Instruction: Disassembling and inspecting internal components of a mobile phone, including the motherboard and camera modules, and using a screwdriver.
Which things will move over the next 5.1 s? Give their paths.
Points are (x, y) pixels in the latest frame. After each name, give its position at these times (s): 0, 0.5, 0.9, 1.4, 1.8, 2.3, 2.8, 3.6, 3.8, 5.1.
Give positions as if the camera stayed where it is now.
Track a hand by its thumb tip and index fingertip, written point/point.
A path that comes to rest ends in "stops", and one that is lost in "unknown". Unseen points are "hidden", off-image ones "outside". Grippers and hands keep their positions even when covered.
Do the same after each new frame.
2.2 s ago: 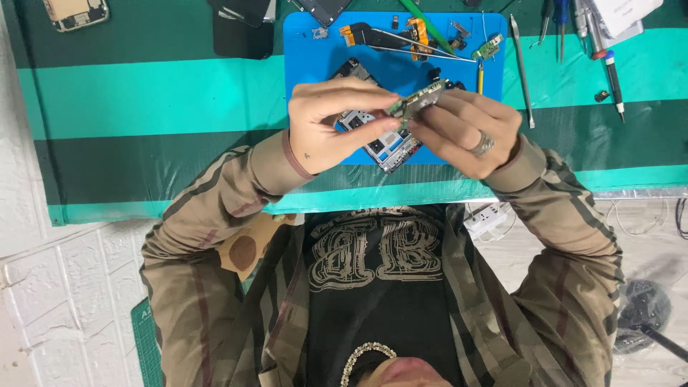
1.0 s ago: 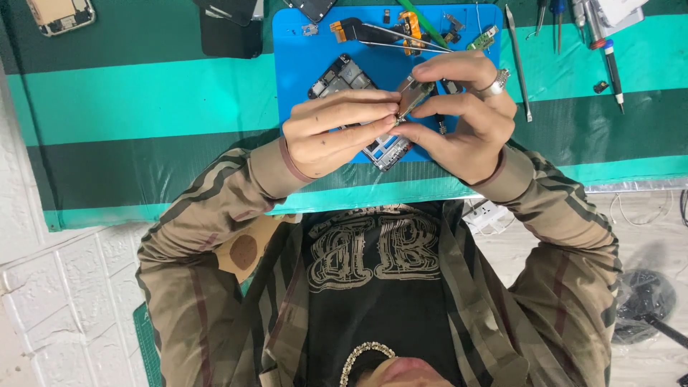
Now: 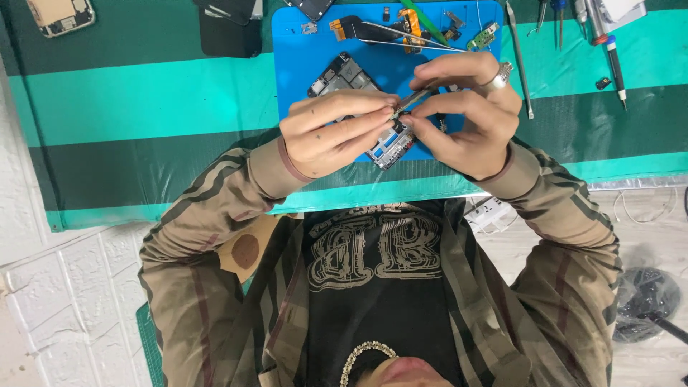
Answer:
green phone motherboard: (414, 100) (411, 99) (408, 106) (394, 104) (390, 101) (397, 113) (398, 120) (395, 120) (391, 116) (395, 113)
small black camera module: hidden hidden hidden hidden hidden hidden (407, 122) (407, 124) (404, 125) (449, 121)
left hand: (390, 120)/(392, 114) (389, 117)/(388, 112) (387, 124)/(386, 118) (397, 123)/(386, 94) (385, 104)/(381, 78) (388, 114)/(388, 111) (383, 134)/(389, 134) (373, 137)/(392, 149) (379, 123)/(385, 126) (389, 150)/(392, 145)
right hand: (405, 116)/(413, 110) (406, 120)/(412, 112) (405, 118)/(408, 113) (410, 103)/(417, 96) (405, 103)/(412, 92) (404, 122)/(404, 113) (412, 129)/(406, 131) (413, 125)/(412, 141) (412, 126)/(411, 138) (441, 138)/(445, 133)

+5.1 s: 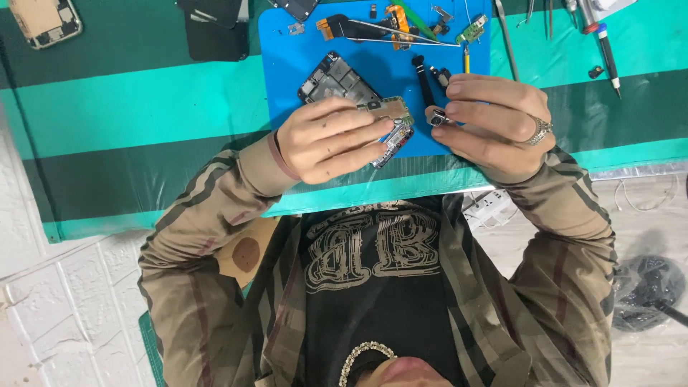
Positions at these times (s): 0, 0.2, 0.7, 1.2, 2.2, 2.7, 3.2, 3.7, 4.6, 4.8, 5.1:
green phone motherboard: (384, 111) (386, 112) (385, 110) (356, 122) (340, 153) (338, 154) (338, 153) (337, 153) (338, 152) (338, 150) (336, 133)
small black camera module: (437, 117) (436, 117) (430, 121) (413, 108) (395, 132) (393, 131) (396, 133) (394, 131) (393, 130) (395, 125) (410, 118)
left hand: (379, 148)/(382, 144) (381, 156)/(383, 150) (376, 135)/(377, 134) (359, 91)/(368, 93) (387, 133)/(397, 119) (382, 131)/(394, 119) (382, 133)/(398, 121) (378, 131)/(396, 117) (378, 130)/(394, 115) (378, 123)/(394, 110) (352, 77)/(371, 83)
right hand: (431, 135)/(435, 129) (429, 133)/(433, 129) (425, 134)/(426, 133) (416, 125)/(412, 124) (398, 155)/(419, 180) (401, 162)/(407, 182) (393, 167)/(396, 181) (393, 166)/(395, 178) (384, 152)/(420, 160) (389, 151)/(425, 159) (400, 143)/(445, 149)

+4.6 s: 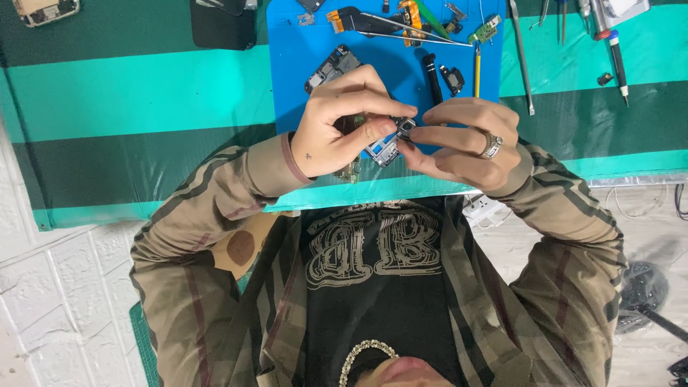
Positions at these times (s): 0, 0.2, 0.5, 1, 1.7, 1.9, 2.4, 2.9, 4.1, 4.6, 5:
green phone motherboard: (349, 147) (349, 145) (346, 128) (323, 160) (328, 169) (329, 173) (400, 53) (430, 19) (436, 33) (434, 34) (416, 43)
small black camera module: (406, 127) (409, 122) (424, 115) (415, 59) (403, 62) stops
left hand: (392, 126)/(409, 112) (393, 119)/(408, 106) (366, 70)/(384, 77) (327, 34)/(347, 40) (340, 198)/(319, 154) (325, 190)/(321, 151) (380, 45)/(396, 50) (382, 46)/(381, 20) (378, 49)/(386, 27) (377, 43)/(385, 21) (384, 47)/(390, 3)
right hand: (396, 149)/(432, 159) (401, 149)/(437, 158) (412, 141)/(459, 148) (411, 69)/(428, 70) (401, 78)/(413, 66) (416, 68)/(431, 53) (422, 66)/(427, 37) (447, 45)/(426, 67) (455, 72)/(446, 97) (454, 74)/(443, 98) (452, 52)/(445, 44)

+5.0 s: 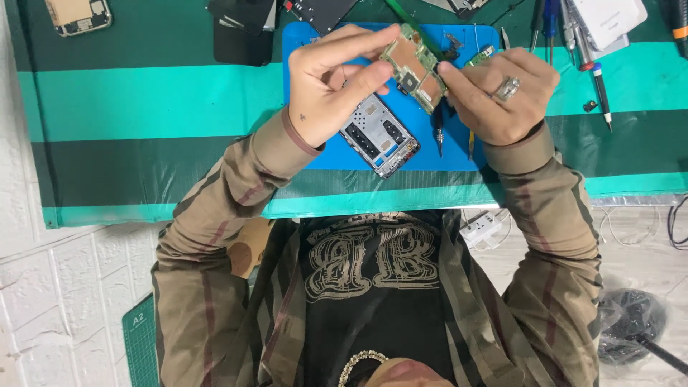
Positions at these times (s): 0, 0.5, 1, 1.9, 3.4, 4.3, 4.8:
green phone motherboard: (415, 68) (420, 50) (432, 57) (439, 56) (440, 63) stops
left hand: (387, 69)/(393, 32) (384, 68)/(381, 30) (394, 82)/(395, 41) (399, 88)/(396, 50) (402, 91)/(399, 52) stops
right hand: (447, 78)/(441, 69) (418, 104)/(465, 46) (436, 89)/(484, 36) (455, 87)/(491, 23) (448, 97)/(497, 33) (451, 97)/(494, 32) (450, 94)/(490, 30)

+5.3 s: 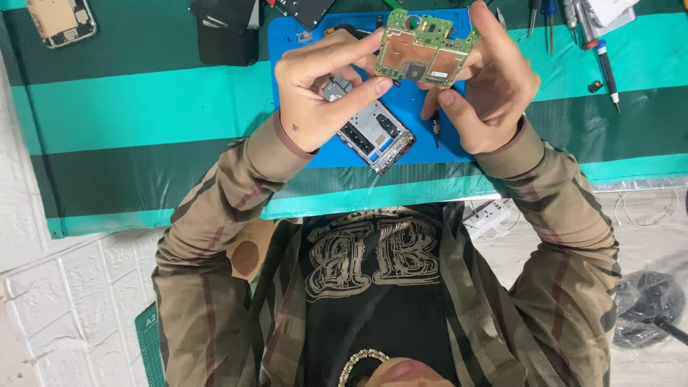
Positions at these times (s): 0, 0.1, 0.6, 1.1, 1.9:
right hand: (445, 92)/(481, 19) (445, 93)/(483, 20) (452, 89)/(483, 24) (456, 74)/(475, 18) (464, 74)/(476, 19)

